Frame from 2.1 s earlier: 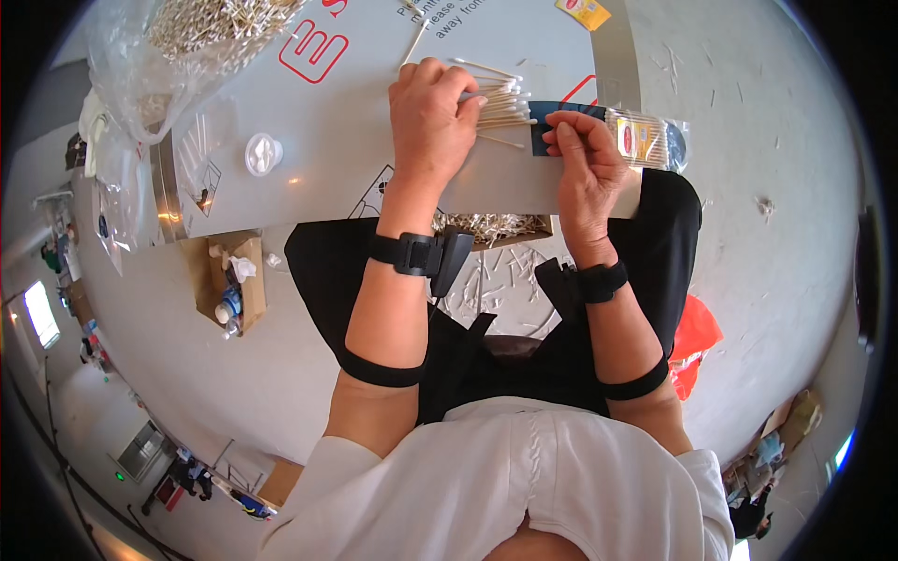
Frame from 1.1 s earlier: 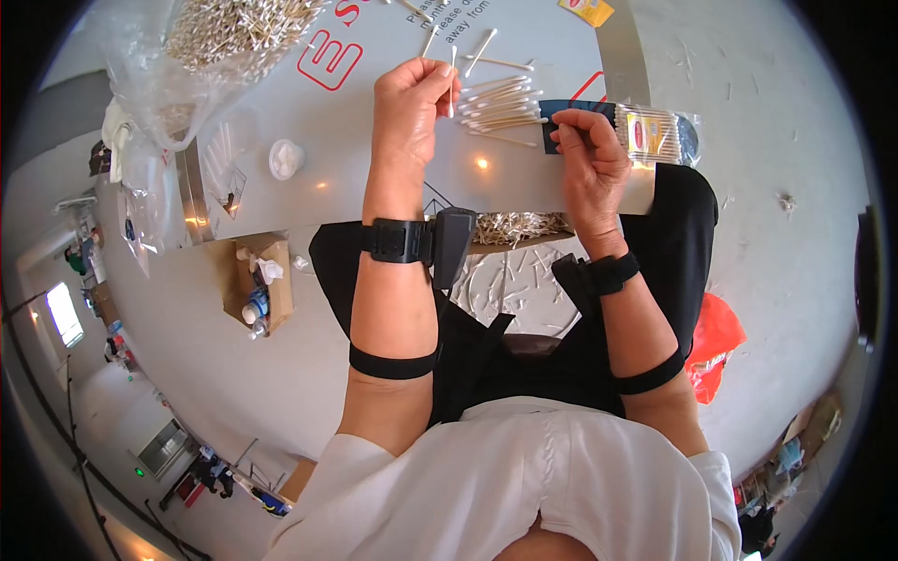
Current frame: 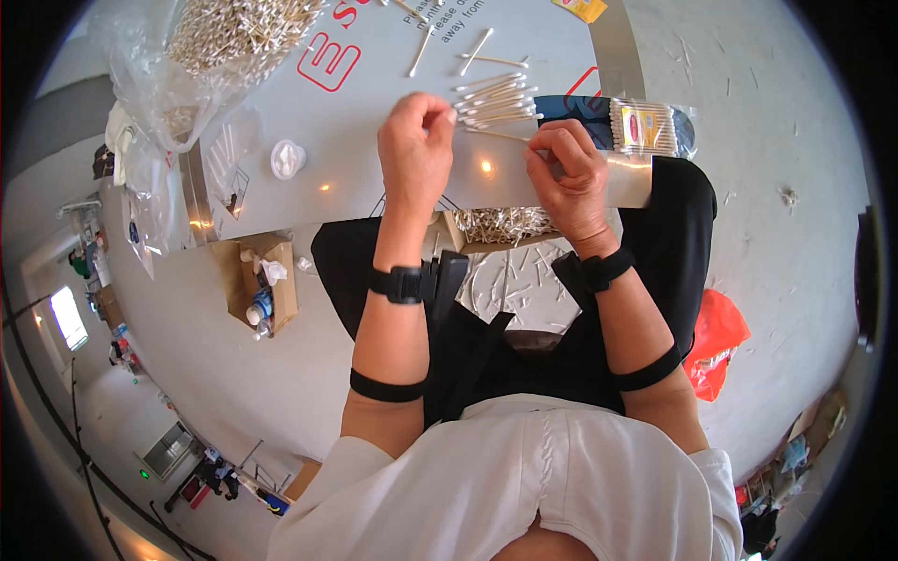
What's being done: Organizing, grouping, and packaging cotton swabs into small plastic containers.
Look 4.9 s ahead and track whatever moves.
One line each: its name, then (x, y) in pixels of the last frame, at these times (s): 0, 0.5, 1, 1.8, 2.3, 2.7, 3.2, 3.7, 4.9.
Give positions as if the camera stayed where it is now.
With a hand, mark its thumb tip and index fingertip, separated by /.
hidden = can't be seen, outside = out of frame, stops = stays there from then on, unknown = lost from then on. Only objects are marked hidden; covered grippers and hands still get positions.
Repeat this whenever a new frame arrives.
row of cotton swabs: (495, 102) (506, 100) (507, 99) (497, 110) (498, 112) (504, 105) (502, 105) (502, 105) (513, 111)
single cotton swab: (498, 135) (498, 135) (498, 135) (498, 135) (501, 139) (513, 134) (514, 142) (510, 142) (518, 142)
left hand: (452, 115)/(447, 114) (488, 86)/(485, 89) (487, 90)/(488, 90) (465, 153)/(464, 142) (479, 150)/(476, 121) (525, 163)/(489, 98) (486, 99)/(468, 58) (459, 72)/(459, 69) (463, 90)/(437, 58)
right hand: (532, 155)/(537, 148) (533, 155)/(535, 149) (531, 152)/(534, 149) (549, 139)/(555, 138) (533, 144)/(529, 139) (548, 134)/(548, 128) (550, 132)/(550, 128) (550, 134)/(549, 128) (555, 78)/(544, 49)

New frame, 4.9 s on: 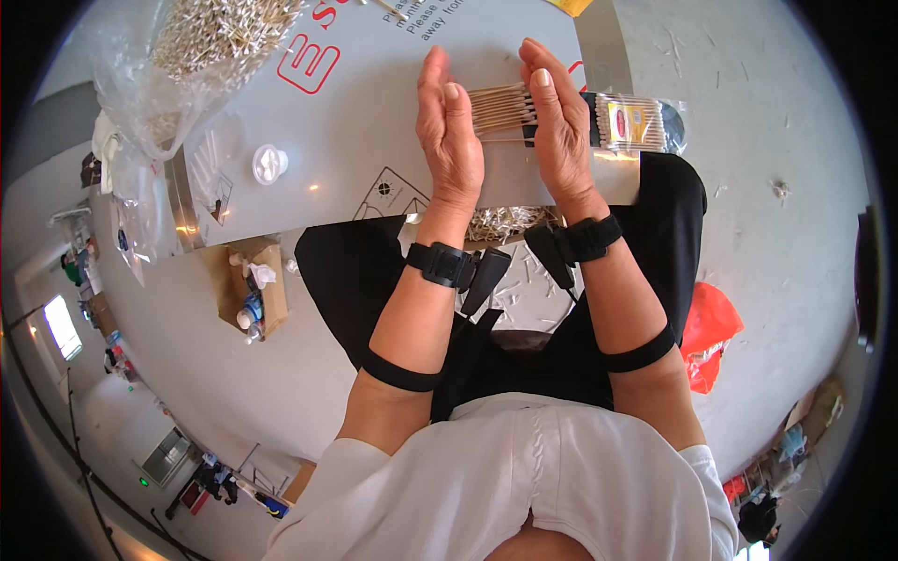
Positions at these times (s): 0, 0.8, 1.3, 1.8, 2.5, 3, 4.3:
left hand: (445, 88)/(420, 56) (537, 165)/(500, 92) (433, 99)/(422, 61) (415, 113)/(404, 68) (448, 133)/(416, 97) (497, 142)/(491, 132) (438, 84)/(425, 54)
right hand: (541, 74)/(530, 44) (579, 85)/(552, 62) (561, 79)/(536, 54) (573, 75)/(541, 49) (583, 111)/(573, 92) (541, 140)/(544, 129) (564, 67)/(541, 41)

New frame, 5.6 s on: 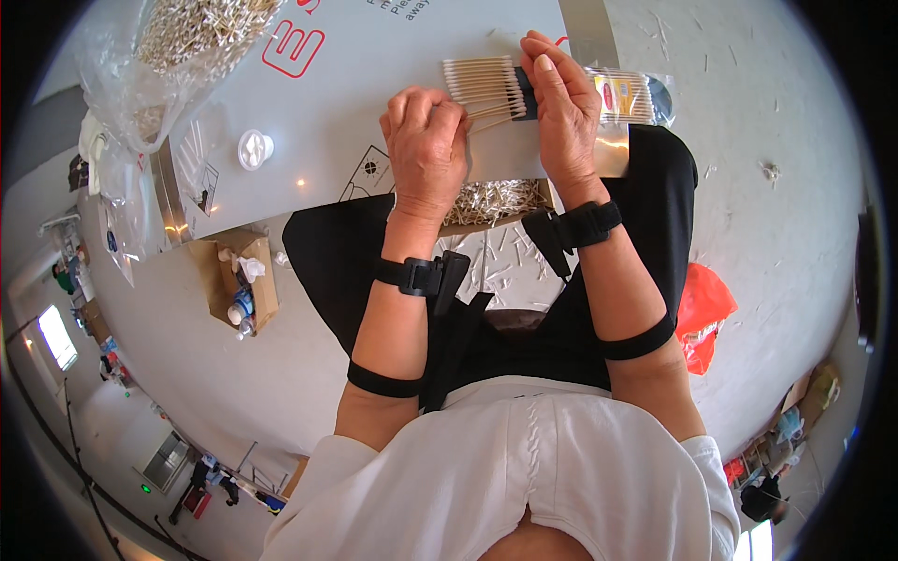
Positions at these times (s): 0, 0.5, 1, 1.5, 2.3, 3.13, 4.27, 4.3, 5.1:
left hand: (460, 124)/(463, 116) (502, 163)/(471, 101) (500, 127)/(479, 55) (527, 135)/(490, 65) (524, 146)/(478, 73) (525, 145)/(477, 72) (519, 138)/(464, 70) (519, 138)/(464, 69) (490, 119)/(462, 51)
right hand: (543, 58)/(529, 42) (545, 57)/(529, 41) (561, 56)/(537, 39) (590, 73)/(564, 56) (538, 116)/(535, 112) (544, 115)/(537, 103) (525, 125)/(533, 122) (526, 125)/(535, 121) (541, 194)/(544, 189)

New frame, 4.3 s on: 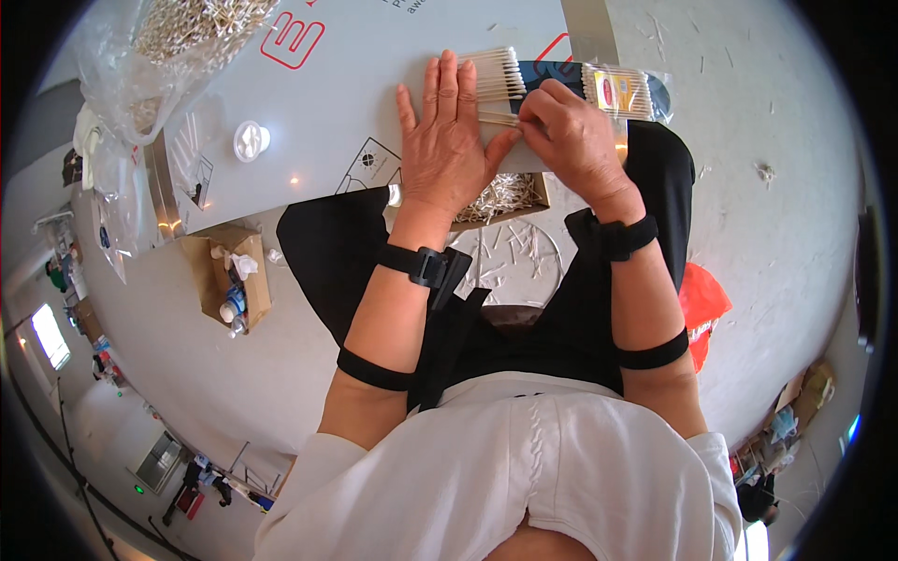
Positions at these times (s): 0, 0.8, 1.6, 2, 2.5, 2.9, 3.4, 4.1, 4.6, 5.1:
single cotton swab: hidden hidden outside (467, 35) hidden hidden hidden hidden hidden hidden
left hand: (518, 133)/(464, 63) (490, 113)/(463, 44) (382, 2)/(377, 5) (444, 38)/(439, 37) (445, 61)/(447, 38) (497, 134)/(441, 57) (428, 59)/(395, 31) (494, 125)/(454, 58) unknown
right hand: (526, 120)/(534, 116) (540, 189)/(543, 184) (528, 148)/(533, 148) (527, 144)/(529, 147) (527, 142)/(529, 144) (537, 115)/(541, 108) (547, 47)/(533, 18) (556, 95)/(552, 85) (538, 110)/(531, 104) (539, 105)/(531, 93)

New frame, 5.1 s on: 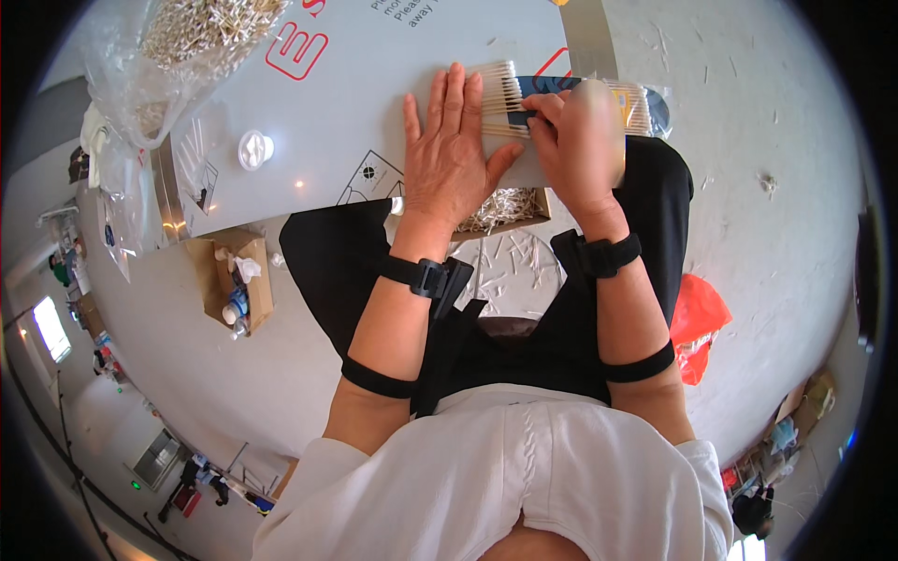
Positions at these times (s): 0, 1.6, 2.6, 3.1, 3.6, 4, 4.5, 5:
row of cotton swabs: (491, 94) (494, 109) (495, 120) (493, 122) (499, 122) stops
pair of cotton swabs: hidden (486, 68) (473, 55) stops
right hand: (537, 119)/(529, 107) (534, 89)/(521, 76) (536, 140)/(529, 87) (537, 110)/(546, 76) (567, 85)/(538, 58) (540, 173)/(539, 177) (524, 183)/(532, 187) (539, 184)/(543, 185)

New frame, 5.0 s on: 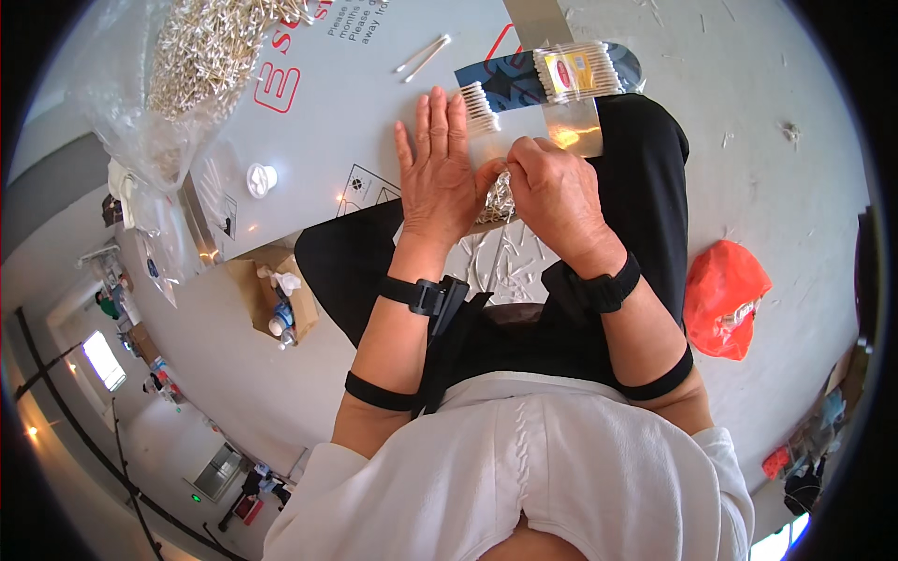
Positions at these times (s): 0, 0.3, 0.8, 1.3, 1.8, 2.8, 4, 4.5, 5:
row of cotton swabs: (471, 111) (473, 107) (476, 102) (515, 80) (542, 76) hidden hidden hidden hidden
clear swab packet with yellow label: (578, 72) (578, 72) (578, 71) (577, 71) (577, 70) (581, 69) (604, 61) (638, 64) (625, 115)
right hand: (518, 167)/(523, 167) (544, 136)/(547, 115) unknown

